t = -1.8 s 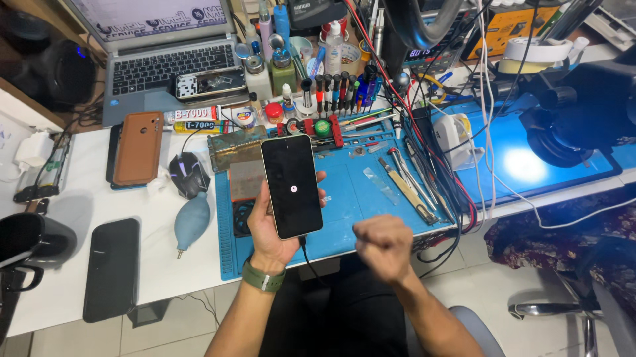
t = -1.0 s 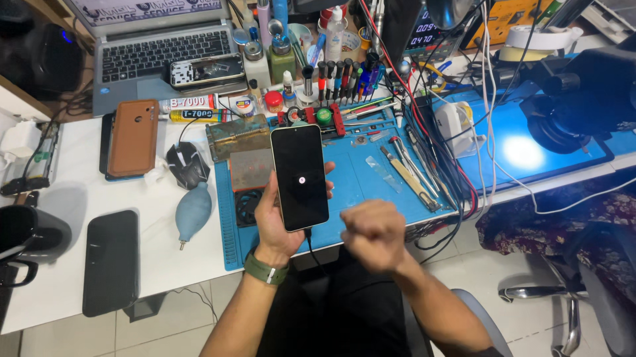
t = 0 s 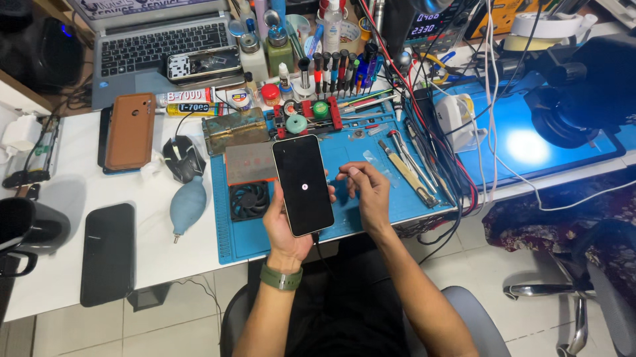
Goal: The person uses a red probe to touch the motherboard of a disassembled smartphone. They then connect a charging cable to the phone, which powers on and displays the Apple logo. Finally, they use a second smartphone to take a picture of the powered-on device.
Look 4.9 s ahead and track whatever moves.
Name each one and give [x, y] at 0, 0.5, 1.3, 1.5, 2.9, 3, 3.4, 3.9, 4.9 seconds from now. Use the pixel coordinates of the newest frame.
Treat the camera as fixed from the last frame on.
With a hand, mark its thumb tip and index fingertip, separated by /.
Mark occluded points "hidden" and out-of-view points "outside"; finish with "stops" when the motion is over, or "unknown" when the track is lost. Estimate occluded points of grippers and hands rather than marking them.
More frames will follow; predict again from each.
light green smartphone with open back: [303, 184] [303, 173] [297, 151] [300, 153] [290, 151] [288, 141] [291, 96] [278, 111] [280, 113]
black charging cable: [321, 257] [320, 249] [313, 228] [314, 230] [308, 230] [309, 226] [303, 207] stops
left hand: [278, 187]/[308, 170] [279, 176]/[315, 162] [272, 154]/[305, 140] [273, 159]/[295, 142] [264, 154]/[299, 140] [262, 144]/[300, 129] [258, 95]/[298, 79] [248, 108]/[293, 101] [252, 109]/[294, 103]
right hand: [354, 172]/[343, 174] [349, 173]/[339, 176] [296, 184]/[343, 125] [309, 137]/[359, 85] [355, 161]/[348, 186] [356, 161]/[347, 186] [340, 169]/[342, 194] stops

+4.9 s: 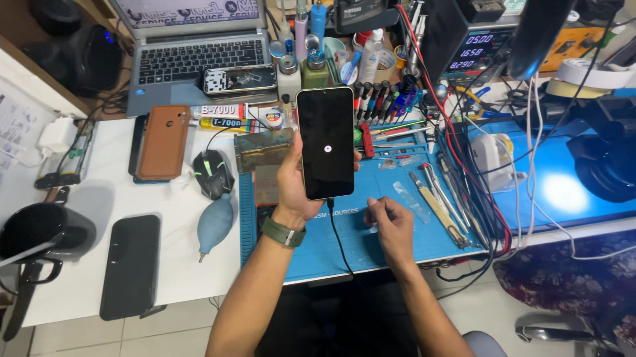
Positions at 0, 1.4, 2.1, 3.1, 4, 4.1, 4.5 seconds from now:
light green smartphone with open back: [326, 144] [328, 145] [333, 146] [347, 170] [342, 188] [342, 191] [349, 200]
black charging cable: [338, 241] [341, 243] [350, 247] [364, 264] [350, 267] stops
left hand: [299, 138]/[341, 135] [304, 139]/[343, 134] [304, 140]/[349, 135] [316, 164]/[362, 166] [316, 185]/[344, 174] [317, 189]/[341, 177] [333, 206]/[351, 192]
right hand: [370, 202]/[373, 227] [370, 203]/[373, 228] [369, 202]/[371, 224] [361, 203]/[363, 219] [376, 205]/[370, 186] [369, 210]/[367, 191] [337, 246]/[368, 191]

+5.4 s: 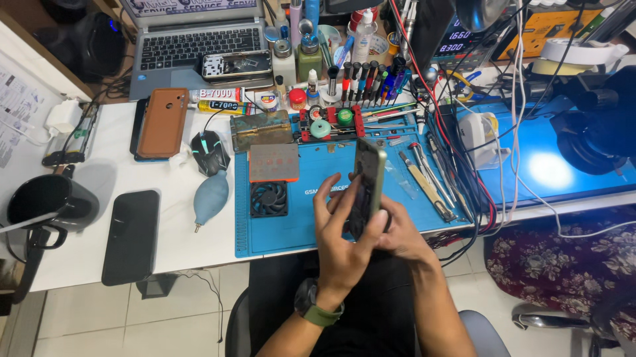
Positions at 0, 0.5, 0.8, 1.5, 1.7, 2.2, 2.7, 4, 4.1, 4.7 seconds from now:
light green smartphone with open back: [366, 190] [331, 192] [328, 194] [327, 201] [328, 202] [330, 204] [330, 204] [333, 187] [336, 188] [339, 131]
black charging cable: hidden hidden hidden [339, 276] [339, 277] hidden hidden [344, 258] [347, 261] [332, 227]
left hand: [380, 222]/[358, 185] [325, 215]/[332, 186] [312, 214]/[320, 183] [305, 205]/[327, 187] [306, 207]/[328, 189] [307, 207]/[333, 190] [308, 210]/[333, 190] [309, 195]/[340, 179] [310, 193]/[341, 177] [312, 130]/[344, 121]
right hand: [369, 244]/[357, 196] [322, 245]/[350, 180] [317, 244]/[349, 180] [360, 221]/[364, 195] [356, 222]/[361, 195] [360, 227]/[363, 198] [370, 231]/[365, 205] [390, 208]/[381, 208] [388, 209]/[379, 209] [384, 208]/[376, 210]

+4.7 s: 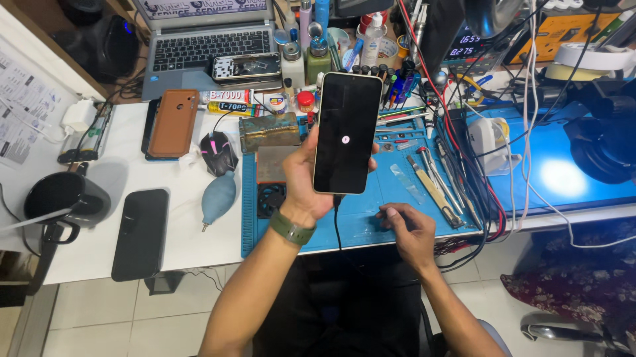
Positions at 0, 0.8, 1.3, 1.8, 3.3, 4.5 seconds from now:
light green smartphone with open back: [346, 134] [338, 180] [336, 184] [329, 185] [359, 192] [341, 193]
smartphone in black case: hidden hidden hidden hidden [411, 253] [374, 274]
black charging cable: [337, 230] [339, 259] [339, 262] [333, 257] [359, 255] hidden
left hand: [319, 132]/[351, 124] [309, 184]/[340, 172] [310, 191]/[339, 174] [303, 190]/[333, 173] [333, 194]/[353, 183] [317, 198]/[355, 182]
right hand: [390, 212]/[381, 214] [391, 215]/[382, 217] [390, 216]/[381, 218] [397, 218]/[390, 214] [425, 312]/[420, 229] [387, 341]/[407, 257]

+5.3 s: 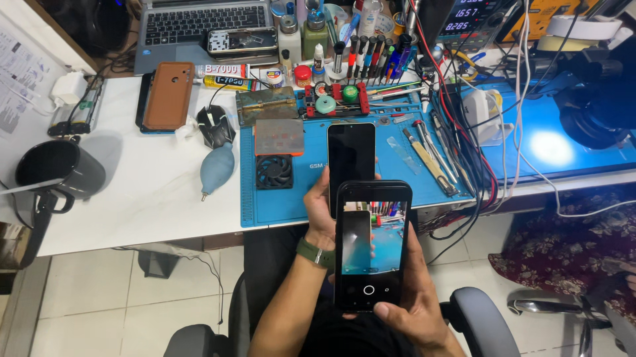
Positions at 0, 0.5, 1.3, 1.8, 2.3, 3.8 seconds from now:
light green smartphone with open back: [351, 161] [334, 174] [338, 175] [342, 172] [360, 168] [351, 179]
smartphone in black case: [372, 246] [352, 274] [352, 280] [357, 299] [381, 289] [340, 331]
left hand: [327, 173]/[369, 161] [312, 185]/[349, 172] [312, 186]/[352, 170] [336, 175]/[347, 175] [377, 194]/[355, 163] [319, 346]/[315, 337]
right hand: [380, 309]/[406, 227] [357, 344]/[385, 248] [351, 350]/[390, 258] [410, 334]/[365, 270] [389, 334]/[386, 287] outside/[336, 329]

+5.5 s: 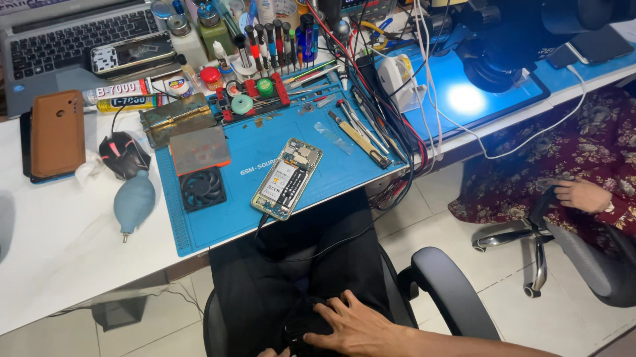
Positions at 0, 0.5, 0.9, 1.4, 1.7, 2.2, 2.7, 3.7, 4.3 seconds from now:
light green smartphone with open back: [287, 179] [287, 179] [287, 179] [287, 179] [287, 179] [287, 179] [292, 169] [271, 137] [268, 158]
smartphone in black case: [306, 330] [306, 330] [309, 332] [307, 331] [305, 329] [324, 309] [375, 261] [365, 249] [381, 246]
black charging cable: [259, 230] [259, 230] [259, 230] [259, 230] [259, 230] [259, 230] [270, 227] [293, 221] [294, 231]
right hand: [322, 352]/[302, 340] outside/[302, 342] outside/[307, 341] outside/[306, 339] [322, 356]/[306, 337] [339, 341]/[322, 309] [405, 262]/[368, 253] [371, 325]/[375, 221] [384, 318]/[383, 226]

